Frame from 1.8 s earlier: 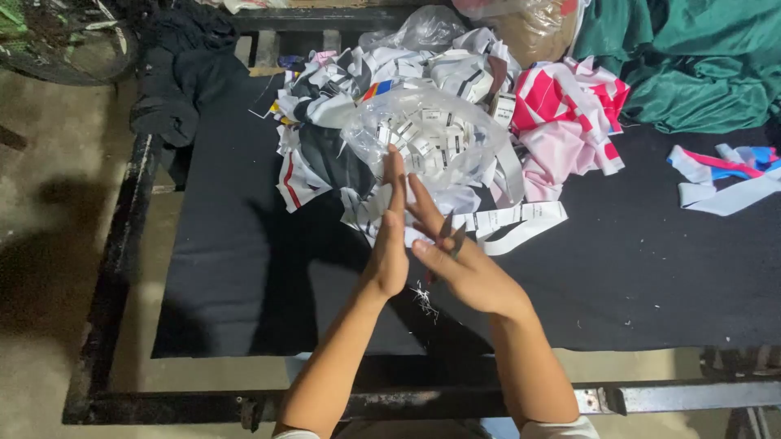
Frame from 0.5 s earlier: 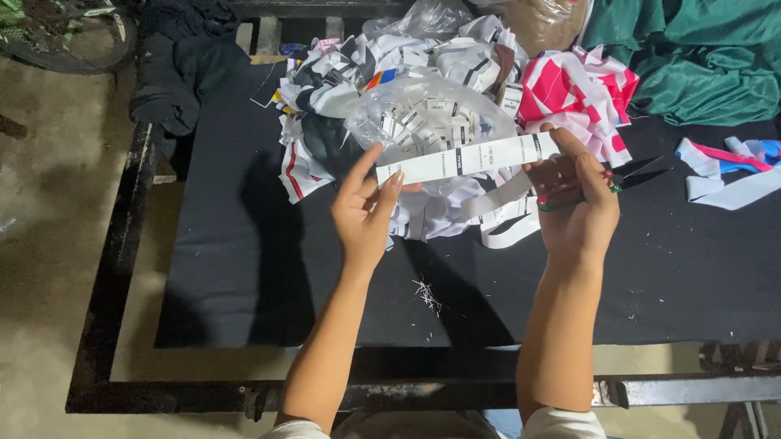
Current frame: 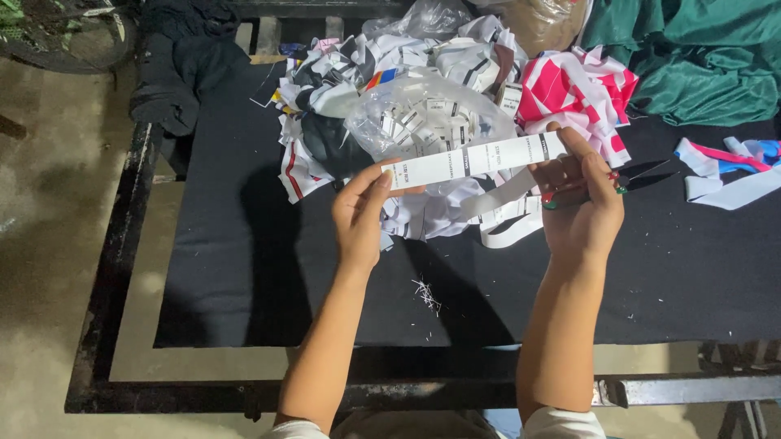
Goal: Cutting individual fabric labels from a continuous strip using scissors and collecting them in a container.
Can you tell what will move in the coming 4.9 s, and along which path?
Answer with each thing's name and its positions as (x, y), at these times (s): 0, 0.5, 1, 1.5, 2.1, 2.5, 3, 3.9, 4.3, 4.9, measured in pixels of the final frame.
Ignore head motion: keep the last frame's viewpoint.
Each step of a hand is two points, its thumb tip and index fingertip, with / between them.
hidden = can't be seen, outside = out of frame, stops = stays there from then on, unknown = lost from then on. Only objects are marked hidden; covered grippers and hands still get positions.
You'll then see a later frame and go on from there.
thread snips with red and green handles: (609, 184) (608, 184) (611, 186) (483, 225) (551, 202) (517, 212) (528, 199) (499, 192) (494, 202) (471, 209)
long white printed label strip: (478, 160) (474, 159) (474, 159) (426, 183) (463, 172) (437, 219) (438, 218) (435, 207) stops
left hand: (388, 175)/(397, 157) (383, 173)/(392, 157) (379, 174)/(386, 160) (394, 176)/(392, 159) (400, 178)/(395, 150) (435, 229)/(427, 176) (440, 229)/(450, 200) (429, 210)/(438, 189) (436, 216)/(441, 186) (443, 222)/(452, 190)
right hand: (585, 153)/(562, 130) (586, 152)/(561, 128) (586, 156)/(564, 130) (428, 236)/(418, 173) (518, 188)/(492, 148) (485, 211)/(445, 185) (487, 196)/(468, 173) (512, 171)/(500, 208) (494, 176)/(499, 226) (467, 187)/(477, 233)

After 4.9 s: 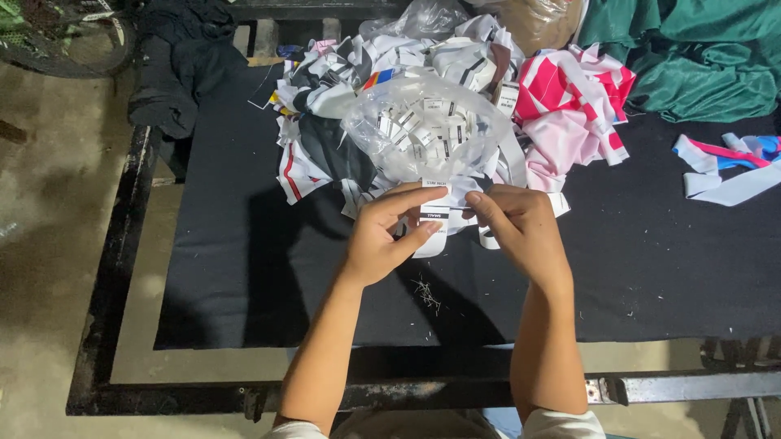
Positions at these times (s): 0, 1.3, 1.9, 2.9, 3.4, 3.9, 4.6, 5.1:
thread snips with red and green handles: (467, 207) (465, 208) (461, 208) (458, 208) (463, 209) (478, 210) (527, 178) (504, 197)
long white printed label strip: (434, 207) (434, 210) (437, 210) (439, 210) (441, 199) (435, 189) (462, 219) (463, 218)
single white fabric label: hidden hidden hidden hidden (432, 244) (440, 241) (459, 199) (452, 197)
left hand: (439, 221)/(448, 189) (437, 226)/(448, 194) (438, 223)/(449, 191) (443, 228)/(454, 196) (441, 227)/(451, 194) (451, 225)/(447, 184) (441, 217)/(436, 214) (446, 222)/(444, 198)
right hand: (463, 186)/(474, 232) (460, 190)/(470, 228) (454, 191)/(467, 228) (450, 194)/(463, 227) (458, 194)/(467, 222) (451, 223)/(450, 225) (500, 180)/(498, 191) (469, 187)/(477, 191)

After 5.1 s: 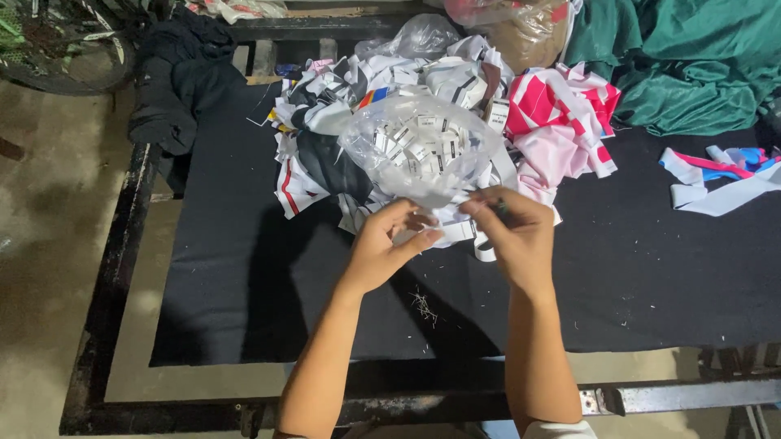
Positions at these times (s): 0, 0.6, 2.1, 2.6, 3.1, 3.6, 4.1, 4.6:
thread snips with red and green handles: (497, 211) (471, 220) (479, 226) (485, 226) (498, 217) (487, 217) (475, 219) (459, 157)
long white printed label strip: (458, 232) (448, 240) (445, 245) (441, 251) stops
single white fabric label: (447, 212) (430, 221) (434, 231) (440, 233) (424, 226) (426, 229) (420, 226) (431, 177)
left hand: (441, 236)/(438, 213) (436, 231)/(411, 255) (436, 231)/(411, 259) (439, 241)/(400, 192) (429, 228)/(424, 238) (421, 220)/(415, 223) (419, 213)/(408, 215) (419, 226)/(413, 233)
right hand: (462, 201)/(471, 205) (443, 224)/(444, 215) (452, 228)/(449, 222) (463, 232)/(457, 222) (469, 221)/(465, 201) (455, 229)/(455, 215) (451, 232)/(449, 220) (443, 172)/(444, 182)

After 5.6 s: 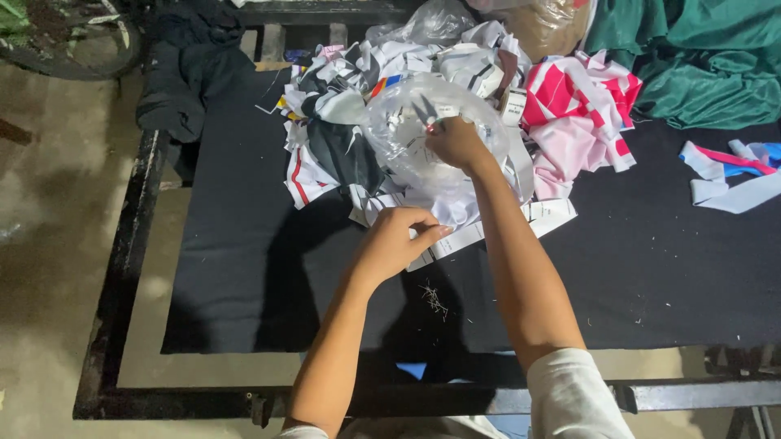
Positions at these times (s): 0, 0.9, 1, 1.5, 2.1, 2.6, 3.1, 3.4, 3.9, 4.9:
thread snips with red and green handles: (430, 121) (532, 200) (562, 191) (697, 194) (513, 208) (499, 200) (585, 184) (653, 187) (674, 192) (669, 186)
long white printed label strip: (464, 237) (454, 219) (468, 206) (482, 179) (450, 220) (438, 203) (471, 168) (485, 165) (484, 170) (494, 173)
left hand: (446, 229)/(441, 237) (431, 225)/(427, 244) (413, 217)/(405, 244) (243, 182)/(273, 216) (404, 189)/(380, 163) (439, 216)/(419, 177) (409, 193)/(401, 188) (363, 177)/(358, 176) (359, 181)/(358, 177) (367, 180)/(369, 174)
right hand: (431, 142)/(433, 138) (500, 220)/(474, 160) (530, 210)/(503, 141) (671, 175)/(660, 135) (500, 221)/(490, 174) (476, 206)/(442, 163) (574, 162)/(554, 128) (630, 164)/(621, 125) (618, 162)/(633, 128) (617, 153)/(630, 143)

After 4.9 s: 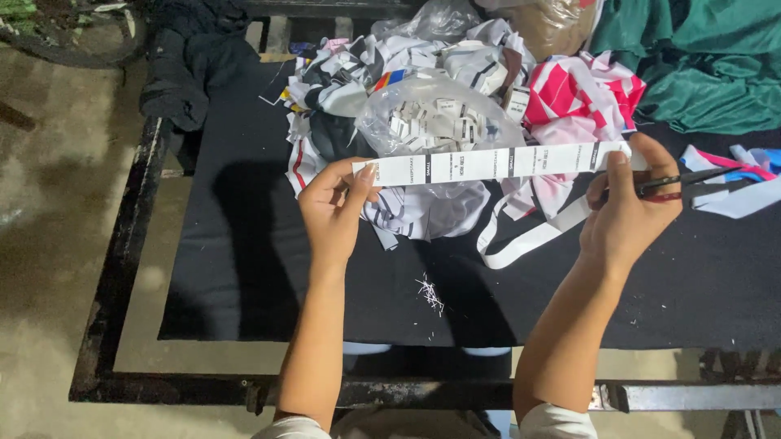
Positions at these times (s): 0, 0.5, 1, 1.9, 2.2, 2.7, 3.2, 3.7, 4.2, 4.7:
thread snips with red and green handles: (669, 185) (657, 181) (667, 194) (651, 186) (652, 177) (543, 197) (436, 224) (499, 176) (615, 166) (512, 193)
long white printed label strip: (494, 163) (474, 165) (486, 203) (484, 149) (473, 153) (451, 196) (415, 191) (435, 173) (473, 160) (457, 210)
left hand: (369, 170)/(371, 164) (353, 172)/(356, 170) (343, 199)/(338, 223) (334, 163)/(333, 157) (317, 157)/(307, 146) (381, 168)/(373, 159) (391, 174)/(377, 174) (413, 177)/(399, 166) (376, 166)/(365, 156) (457, 228)/(453, 184)
right hand: (619, 152)/(632, 142) (599, 168)/(626, 157) (620, 206)/(650, 214) (601, 162)/(622, 122) (610, 160)/(630, 124) (516, 197)/(487, 197) (414, 240)/(391, 207) (474, 170)/(451, 169) (592, 157)/(573, 134) (474, 197)/(464, 177)

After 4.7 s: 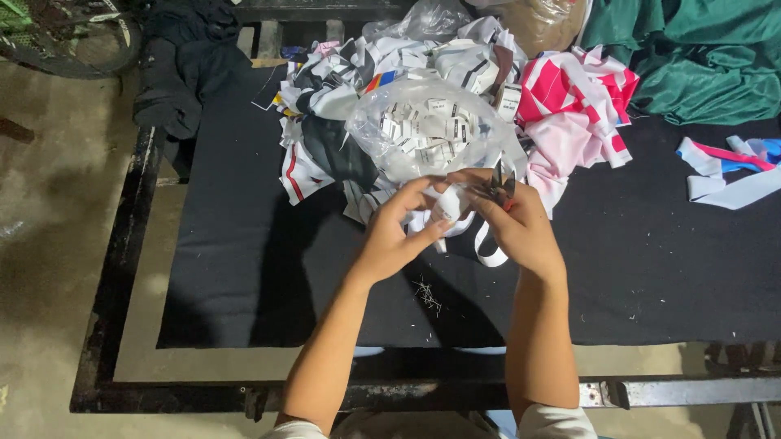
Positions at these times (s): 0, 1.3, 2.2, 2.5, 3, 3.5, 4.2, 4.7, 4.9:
thread snips with red and green handles: (502, 191) (562, 165) (494, 168) (492, 188) (475, 197) (474, 198) (469, 203) (461, 206) (461, 206)
long white printed label strip: (448, 210) (467, 212) (401, 207) (410, 208) (418, 213) (415, 214) (424, 222) stops
left hand: (449, 228)/(443, 184) (431, 255)/(446, 234) (412, 208)/(402, 169) (411, 199)/(409, 171) (426, 213)/(431, 176) (421, 213)/(427, 174) (427, 220)/(433, 181) (433, 224)/(441, 188) (433, 224)/(442, 187)
right hand: (464, 197)/(453, 177) (526, 161)/(521, 135) (488, 174)/(486, 166) (508, 165)/(489, 191) (483, 177)/(483, 205) (476, 180)/(481, 205) (474, 181)/(484, 215) (464, 184)/(474, 216) (464, 185)/(477, 219)

